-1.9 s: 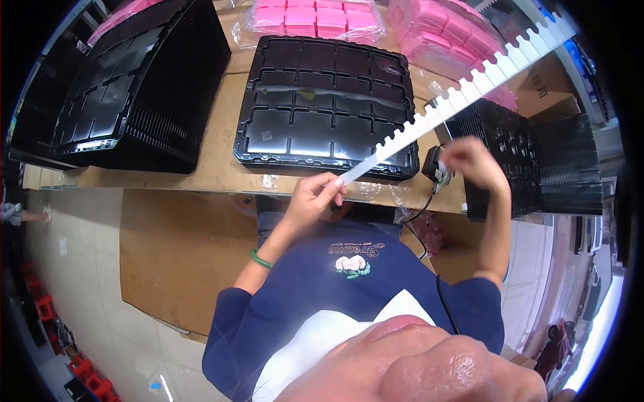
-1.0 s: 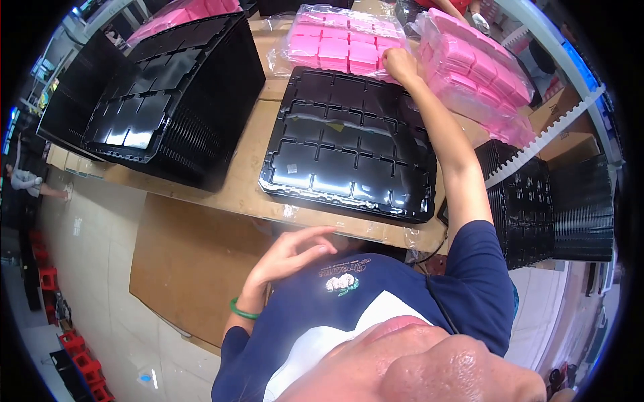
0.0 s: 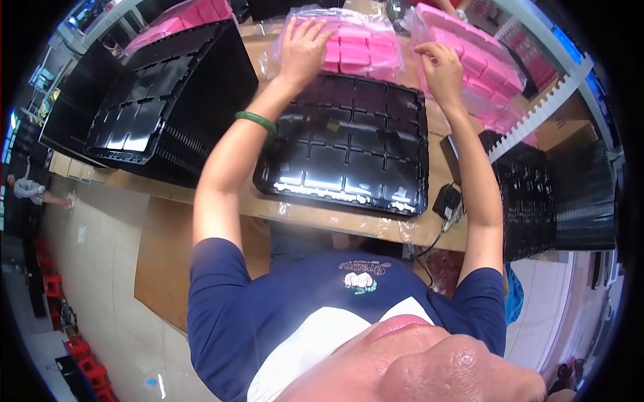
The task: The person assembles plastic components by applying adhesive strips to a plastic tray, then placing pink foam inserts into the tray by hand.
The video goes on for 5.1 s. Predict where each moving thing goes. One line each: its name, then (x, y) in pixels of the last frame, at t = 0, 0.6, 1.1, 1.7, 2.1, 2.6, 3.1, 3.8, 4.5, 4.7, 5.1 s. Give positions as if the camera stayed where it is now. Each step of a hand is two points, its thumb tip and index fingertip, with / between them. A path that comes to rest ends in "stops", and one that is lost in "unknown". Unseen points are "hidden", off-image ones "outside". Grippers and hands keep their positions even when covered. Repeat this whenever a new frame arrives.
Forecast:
pink slotted foam sheet: (347, 45) (345, 51) (359, 65) (348, 129) (350, 132) (350, 135) (347, 145) (347, 143) stops
left hand: (324, 41)/(331, 30) (319, 68)/(318, 39) (299, 70)/(315, 57) (279, 153)/(303, 139) (282, 155)/(307, 140) (276, 166)/(300, 147) (292, 177)/(310, 156) (298, 187)/(309, 172) (278, 155)/(273, 132) (308, 126)/(315, 110) (359, 101)/(364, 90)
right hand: (421, 53)/(417, 48) (381, 56)/(375, 46) (430, 82)/(431, 77) (417, 175)/(415, 166) (426, 178)/(422, 166) (424, 181)/(419, 170) (436, 181)/(426, 171) (397, 192)/(387, 184) (416, 174)/(424, 153) (417, 132)/(417, 125) (405, 99)/(407, 93)

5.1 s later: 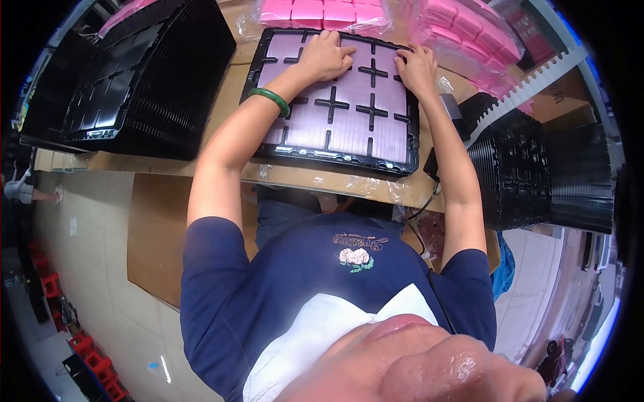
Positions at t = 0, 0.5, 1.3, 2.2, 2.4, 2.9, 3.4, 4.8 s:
left hand: (347, 59)/(352, 48) (289, 43)/(279, 25) (282, 39)/(277, 34) (283, 38)/(277, 27) (283, 37)/(278, 26) (284, 53)/(278, 38) (258, 125)/(241, 98) (281, 37)/(270, 33)
right hand: (396, 59)/(398, 53) (391, 55)/(393, 44) (396, 54)/(400, 51) (398, 55)/(398, 44) (398, 53)/(401, 42) (395, 63)/(401, 49) (398, 143)/(406, 123) (404, 62)/(419, 45)

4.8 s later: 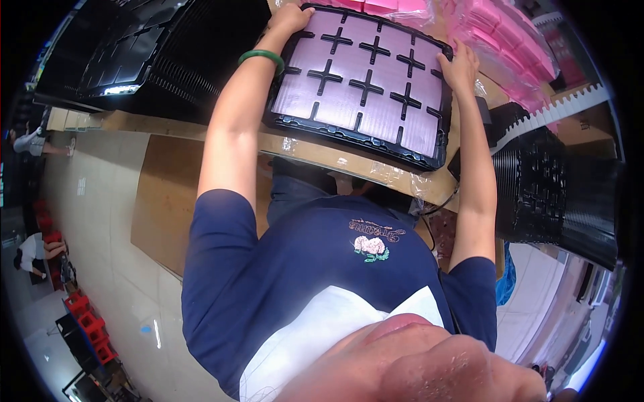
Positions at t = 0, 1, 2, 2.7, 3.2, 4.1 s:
left hand: (311, 14)/(299, 9) (290, 102)/(268, 84) (261, 85)/(268, 94) (391, 59)/(391, 45) (426, 41)/(420, 36) (421, 69)/(425, 56)
right hand: (435, 54)/(452, 39) (416, 136)/(443, 108) (429, 55)/(450, 36) (434, 106)/(447, 93) (435, 186)/(443, 175) (422, 188)/(426, 180)

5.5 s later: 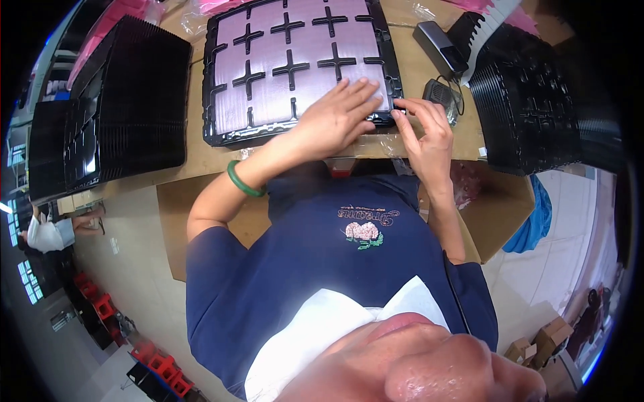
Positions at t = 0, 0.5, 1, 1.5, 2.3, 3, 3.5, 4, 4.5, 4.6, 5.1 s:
pink slotted foam sheet: (292, 60) (292, 60) (291, 61) (288, 62) (289, 65) (289, 62) (288, 62) (285, 61) (285, 61) (285, 61) (274, 52)
black plastic tray: (291, 67) (291, 67) (291, 67) (291, 67) (291, 67) (291, 67) (291, 67) (291, 67) (291, 67) (291, 67) (280, 58)
left hand: (368, 124)/(379, 99) (301, 119)/(304, 101) (231, 109)/(222, 112) (226, 119)/(215, 112) (356, 97)/(365, 87) (362, 97)/(374, 86) (361, 129)/(371, 118) (235, 125)/(231, 118) (229, 126)/(224, 121) (222, 121)/(210, 117) (187, 107)/(187, 97)
right hand: (397, 115)/(400, 104) (371, 109)/(373, 105) (372, 104)/(373, 99) (374, 106)/(374, 102) (400, 110)/(401, 105) (380, 105)/(388, 103) (377, 100)/(381, 97) (374, 110)/(378, 108) (381, 105)/(381, 103) (386, 106)/(386, 103) (394, 109)/(391, 105)

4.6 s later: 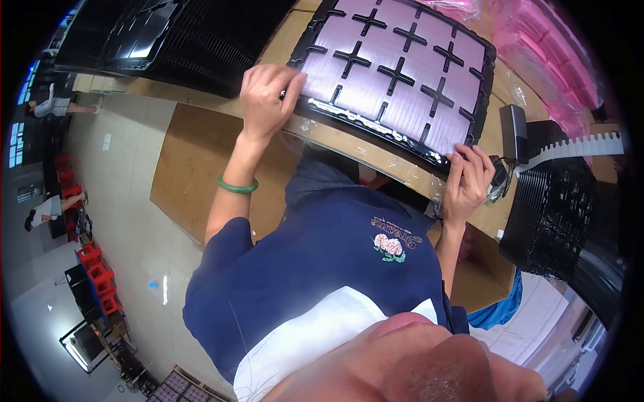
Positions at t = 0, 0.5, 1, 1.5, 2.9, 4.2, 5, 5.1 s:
white notched adhesive strip: (567, 149) (567, 149) (567, 149) (567, 149) (565, 78) (526, 159) (520, 164) (538, 176)
left hand: (302, 80)/(292, 69) (283, 47)/(285, 37) unknown
right hand: (454, 157)/(454, 154) (462, 164)/(460, 159) (464, 173)/(461, 165) (474, 178)/(471, 172) (453, 176)/(442, 162) (454, 177)/(453, 168) (461, 143)/(465, 141) (457, 145)/(463, 142)

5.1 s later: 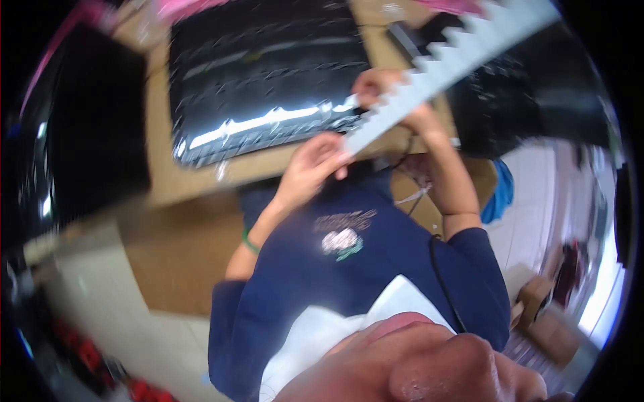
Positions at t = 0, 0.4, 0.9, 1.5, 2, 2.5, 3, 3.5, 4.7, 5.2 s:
white notched adhesive strip: (443, 70) (390, 26) (382, 13) (381, 11) (383, 12) (387, 13) (444, 85) (432, 94) hidden hidden
left hand: (340, 156)/(342, 149) (329, 153)/(328, 144) (325, 151)/(324, 142) (324, 151)/(323, 141) (325, 149)/(324, 141) (326, 155)/(324, 146) (353, 154)/(355, 156) (345, 155)/(349, 159) unknown
right hand: (354, 97)/(358, 91) (342, 98)/(342, 95) (338, 97)/(340, 93) (340, 98)/(343, 96) (342, 100)/(342, 97) (384, 113)/(380, 112) (384, 152)/(377, 141) (361, 151)/(354, 143) (320, 0)/outside outside

